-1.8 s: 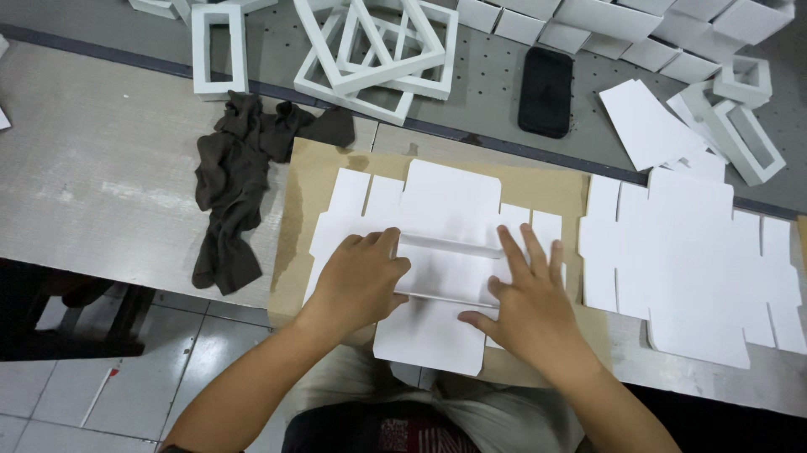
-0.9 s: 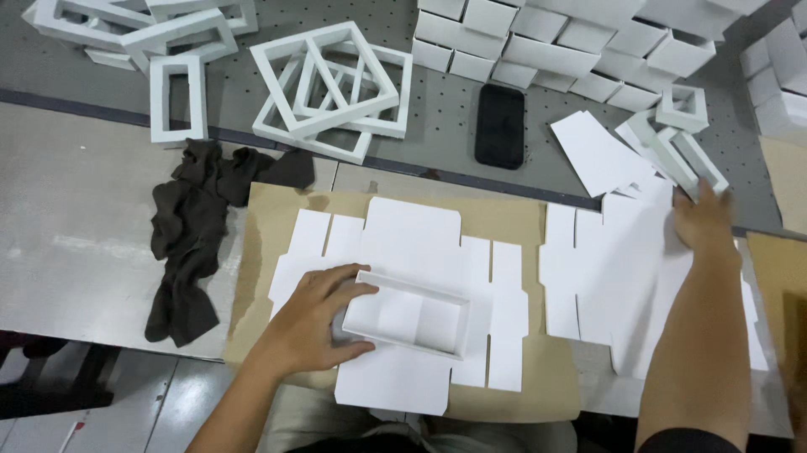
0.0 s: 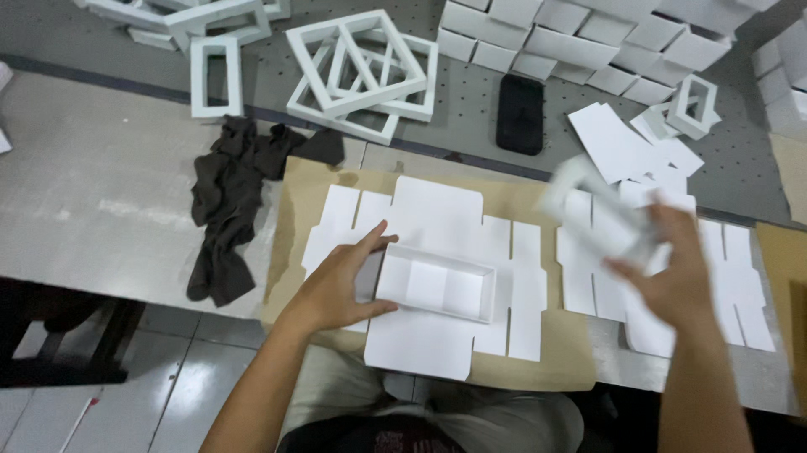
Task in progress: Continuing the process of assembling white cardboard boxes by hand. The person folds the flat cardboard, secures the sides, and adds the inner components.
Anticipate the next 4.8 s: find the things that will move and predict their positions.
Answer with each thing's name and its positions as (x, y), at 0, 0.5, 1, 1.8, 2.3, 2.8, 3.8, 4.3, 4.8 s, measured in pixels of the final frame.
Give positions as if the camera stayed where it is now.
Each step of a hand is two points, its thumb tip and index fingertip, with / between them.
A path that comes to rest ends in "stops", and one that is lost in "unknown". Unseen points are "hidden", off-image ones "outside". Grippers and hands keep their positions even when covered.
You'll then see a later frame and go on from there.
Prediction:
rectangular foam frame insert: (600, 216) (429, 284) (423, 284) (424, 283) (429, 289) (430, 289) (436, 287) (440, 281) (439, 281)
left hand: (394, 311)/(383, 221) (396, 315)/(391, 238) (401, 307)/(405, 251) (382, 274)/(400, 266) (389, 248)/(390, 246) (386, 240)/(391, 242) (385, 255)/(385, 241) (388, 288)/(378, 251) (386, 288)/(379, 250)
right hand: (610, 260)/(649, 198) (460, 318)/(464, 260) (452, 315)/(456, 266) (452, 309)/(454, 289) (458, 260)/(451, 254) (460, 262)/(453, 261) (458, 272)/(457, 257) (470, 307)/(466, 260) (468, 307)/(462, 261)

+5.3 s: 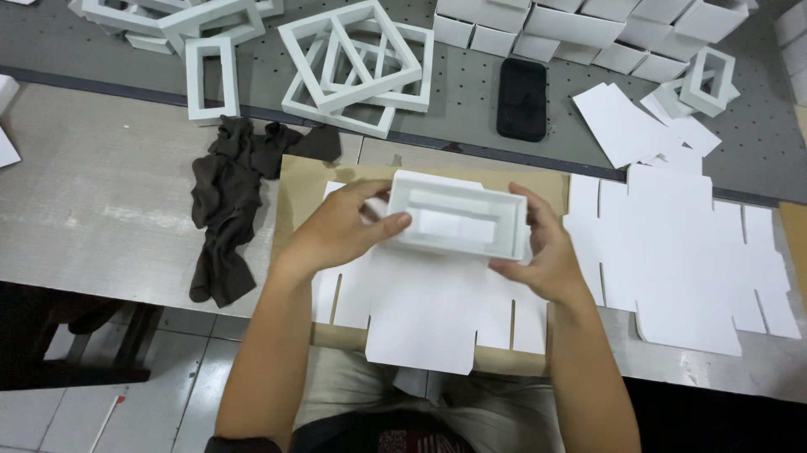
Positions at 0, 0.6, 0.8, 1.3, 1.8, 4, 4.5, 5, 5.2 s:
white folded cardboard box: (456, 219) (463, 223) (465, 235) (463, 252) (454, 237) hidden hidden hidden hidden
rectangular foam frame insert: (454, 223) (460, 227) (463, 237) (460, 249) (453, 240) hidden hidden hidden hidden
left hand: (410, 209)/(389, 189) (411, 263)/(405, 185) (410, 267)/(406, 184) (406, 280)/(409, 201) (406, 269)/(402, 185) (432, 264)/(410, 257) (434, 267)/(410, 265) (417, 355)/(416, 298) (400, 392)/(415, 322)
right hand: (486, 267)/(517, 185) (497, 272)/(525, 195) (498, 281)/(531, 209) (494, 299)/(530, 228) (487, 286)/(526, 210) unknown

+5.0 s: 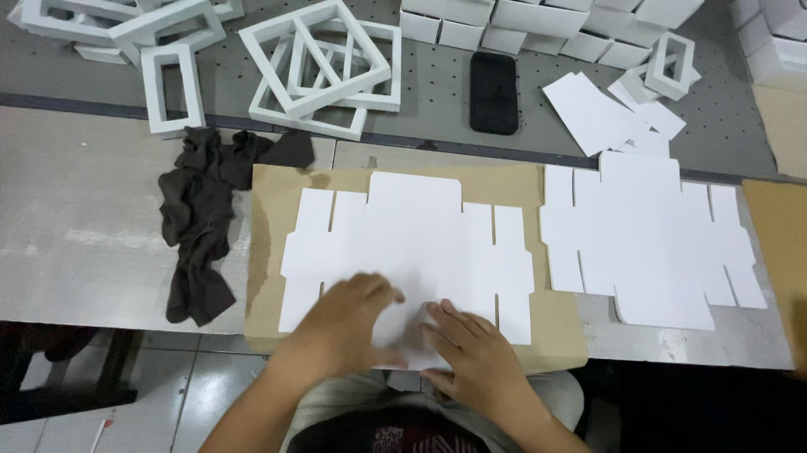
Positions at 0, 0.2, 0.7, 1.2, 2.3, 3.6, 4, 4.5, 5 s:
left hand: (405, 360)/(400, 302) (392, 397)/(401, 326) (381, 352)/(394, 331) (370, 337)/(401, 308) (390, 309)/(400, 297) (405, 296)/(407, 255) (405, 297)/(410, 255) (420, 278)/(419, 255) (422, 279)/(423, 256)
right hand: (422, 369)/(422, 329) (427, 371)/(425, 336) (441, 351)/(430, 328) (460, 336)/(440, 325) (437, 319)/(439, 296) (434, 288)/(439, 258) (415, 294)/(417, 256) (430, 291)/(435, 262) (428, 291)/(434, 262)

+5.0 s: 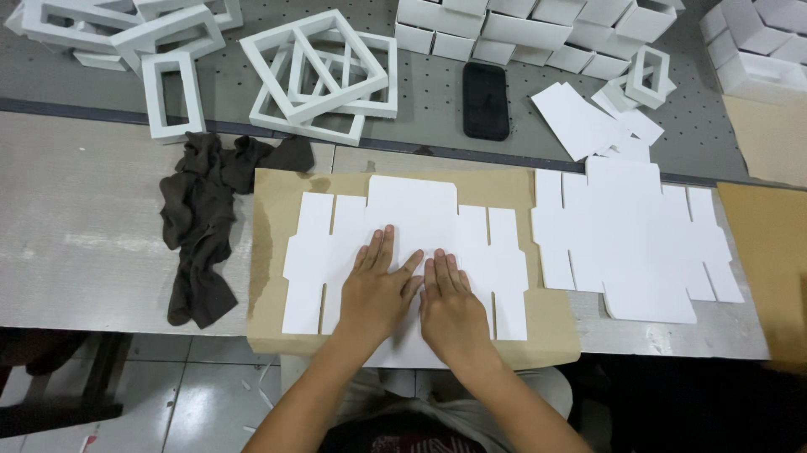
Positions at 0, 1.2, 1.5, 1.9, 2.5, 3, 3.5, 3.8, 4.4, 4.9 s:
flat white die-cut box blank: (406, 264) (407, 266) (407, 264) (406, 265) (410, 263) (396, 251) (416, 249) (418, 252) (422, 240) (427, 239)
left hand: (420, 278)/(420, 255) (420, 277)/(418, 248) (419, 277)/(421, 250) (426, 287)/(424, 252) (312, 270)/(302, 219) (322, 328)/(334, 315) (394, 339)/(402, 325) (392, 346)/(406, 329) (405, 301)/(417, 278) (414, 324)/(414, 297)
right hand: (424, 290)/(430, 262) (425, 287)/(431, 258) (426, 290)/(429, 259) (427, 290)/(429, 256) (431, 284)/(426, 276) (474, 276)/(475, 286) (428, 322)/(408, 305) (468, 295)/(498, 248) (451, 301)/(447, 286) (439, 321)/(439, 290)

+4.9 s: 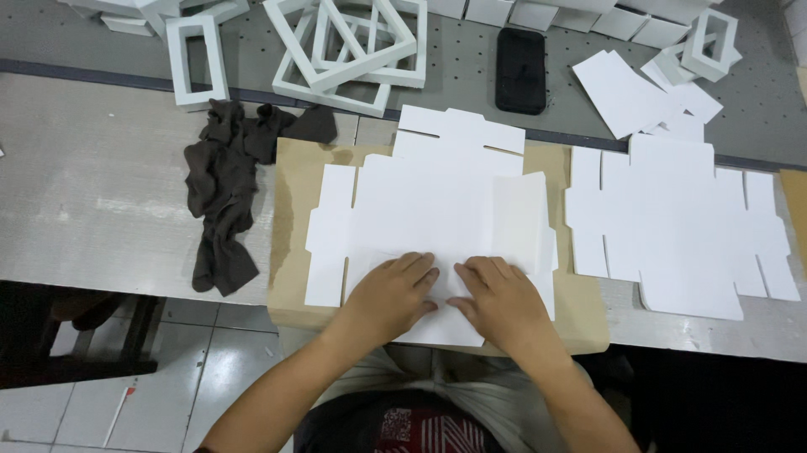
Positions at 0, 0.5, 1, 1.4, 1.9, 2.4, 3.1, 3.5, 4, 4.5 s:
flat white die-cut box blank: (450, 216) (450, 214) (451, 212) (450, 210) (452, 207) (452, 209) (445, 241) (448, 242) (441, 223) (443, 226)
left hand: (433, 303)/(434, 276) (423, 270)/(446, 240) (437, 246)/(456, 230) (450, 252)/(463, 233) (448, 251)/(464, 234) (352, 207)/(362, 158) (409, 303)/(422, 290) (400, 321)/(417, 311) (416, 283)/(425, 249) (416, 286)/(425, 266)
right hand: (459, 302)/(460, 270) (463, 262)/(467, 263) (461, 245)/(466, 215) (455, 250)/(467, 212) (455, 250)/(470, 212) (468, 257)/(470, 247) (454, 344)/(454, 293) (500, 337)/(469, 302) (478, 282)/(485, 248) (470, 289)/(472, 266)

